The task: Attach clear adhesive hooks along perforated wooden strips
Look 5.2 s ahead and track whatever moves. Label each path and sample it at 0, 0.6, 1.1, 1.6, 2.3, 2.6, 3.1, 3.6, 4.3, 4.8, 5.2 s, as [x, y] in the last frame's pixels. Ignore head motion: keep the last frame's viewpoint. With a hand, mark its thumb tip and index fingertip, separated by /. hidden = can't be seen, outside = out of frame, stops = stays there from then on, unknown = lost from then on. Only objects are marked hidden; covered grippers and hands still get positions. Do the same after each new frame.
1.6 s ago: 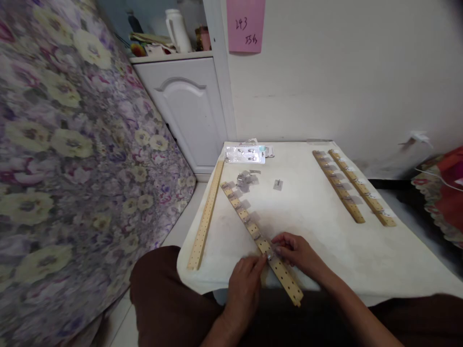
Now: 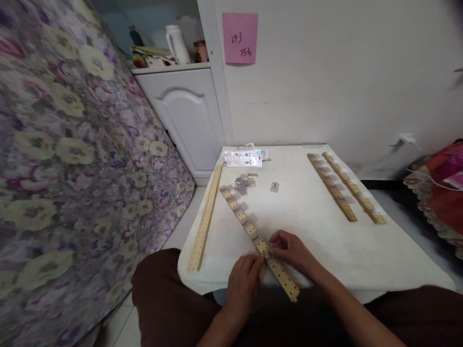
clear adhesive hook: [275, 187] [275, 187] [275, 187] [273, 184] [298, 234] [297, 256] [296, 264] [291, 269] [296, 274] [296, 274] [289, 273]
left hand: [256, 272]/[266, 256] [252, 274]/[264, 255] [252, 273]/[261, 258] [254, 271]/[261, 259] [274, 268]/[278, 255] [289, 259]/[289, 260] [290, 266]/[286, 273] [292, 274]/[289, 280] [292, 278]/[286, 279] [279, 289]/[275, 292] [284, 297]/[283, 304]
right hand: [272, 252]/[271, 244] [281, 237]/[280, 235] [281, 189]/[281, 185] [278, 185]/[278, 185] [300, 237]/[306, 241] [301, 257]/[303, 259] [304, 265]/[295, 261] [294, 268]/[292, 265] [300, 278]/[291, 262] [299, 267]/[293, 263] [291, 272]/[286, 267]

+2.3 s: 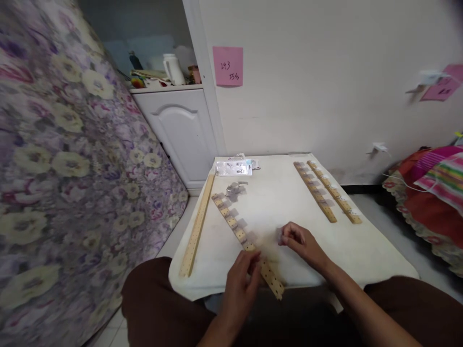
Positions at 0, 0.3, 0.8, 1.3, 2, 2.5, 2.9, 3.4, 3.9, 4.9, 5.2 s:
clear adhesive hook: [280, 235] [279, 255] [278, 262] [275, 267] [278, 271] [280, 273] [275, 273] [273, 274] stops
left hand: [259, 266]/[263, 255] [272, 257]/[272, 260] [273, 264]/[270, 271] [275, 272]/[273, 278] [275, 275]/[270, 278] [264, 288]/[262, 292] [270, 296]/[269, 303] [259, 292]/[269, 278] stops
right hand: [282, 237]/[288, 241] [282, 255]/[285, 257] [285, 262]/[276, 258] [277, 266]/[276, 263] [282, 275]/[275, 261] [282, 266]/[278, 263] [277, 272]/[272, 268] stops

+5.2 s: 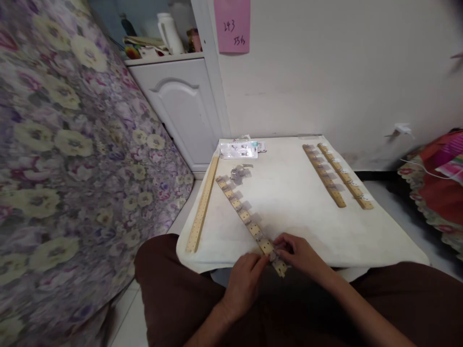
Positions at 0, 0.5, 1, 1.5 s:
left hand: [260, 269]/[270, 258] [258, 265]/[263, 263] [266, 274]/[268, 284] [257, 281]/[258, 286]
right hand: [279, 252]/[276, 248] [288, 245]/[288, 245] [291, 275]/[287, 274] [280, 265]/[279, 269]

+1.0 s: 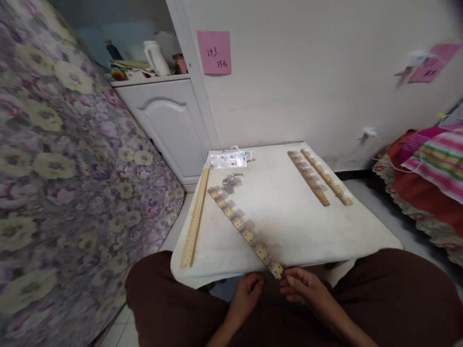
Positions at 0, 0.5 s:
left hand: [264, 279]/[266, 290] [256, 289]/[257, 294]
right hand: [287, 275]/[284, 276] [276, 268]/[275, 272]

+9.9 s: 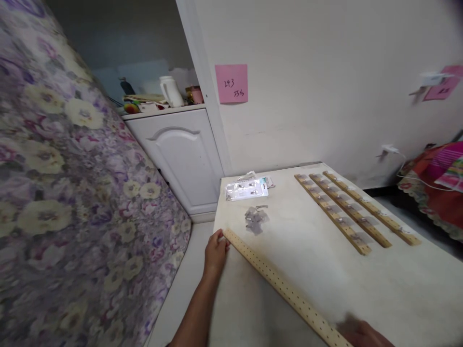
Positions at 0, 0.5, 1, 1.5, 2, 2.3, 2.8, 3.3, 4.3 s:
perforated wooden strip: [276, 282] [277, 283] [277, 282] [267, 271] stops
clear adhesive hook: hidden hidden hidden [256, 228] [260, 229] [242, 232] [234, 236] stops
left hand: [224, 239]/[223, 230] [231, 240]/[232, 232] [234, 241]/[234, 230] [233, 241]/[231, 231] [232, 238]/[232, 231] [236, 240]/[235, 233] [231, 237]/[232, 238] [233, 242]/[231, 238] [230, 244]/[230, 239]

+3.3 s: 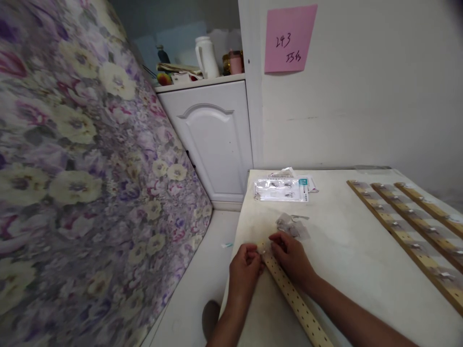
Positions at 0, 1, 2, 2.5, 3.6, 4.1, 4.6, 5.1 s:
perforated wooden strip: [294, 297] [294, 297] [293, 297] [293, 298] [297, 303] [292, 295] [285, 285] [295, 305]
left hand: [261, 257]/[258, 249] [258, 259]/[257, 251] [259, 285]/[266, 260] [261, 282]/[267, 262] [264, 281]/[266, 260] [263, 283]/[264, 270] [264, 284]/[265, 271] [264, 285]/[268, 273]
right hand: [275, 244]/[271, 241] [275, 242]/[269, 239] [275, 242]/[270, 238] [278, 250]/[268, 241] [283, 253]/[275, 246] outside/[314, 314] [313, 344]/[305, 308] [307, 294]/[308, 285]

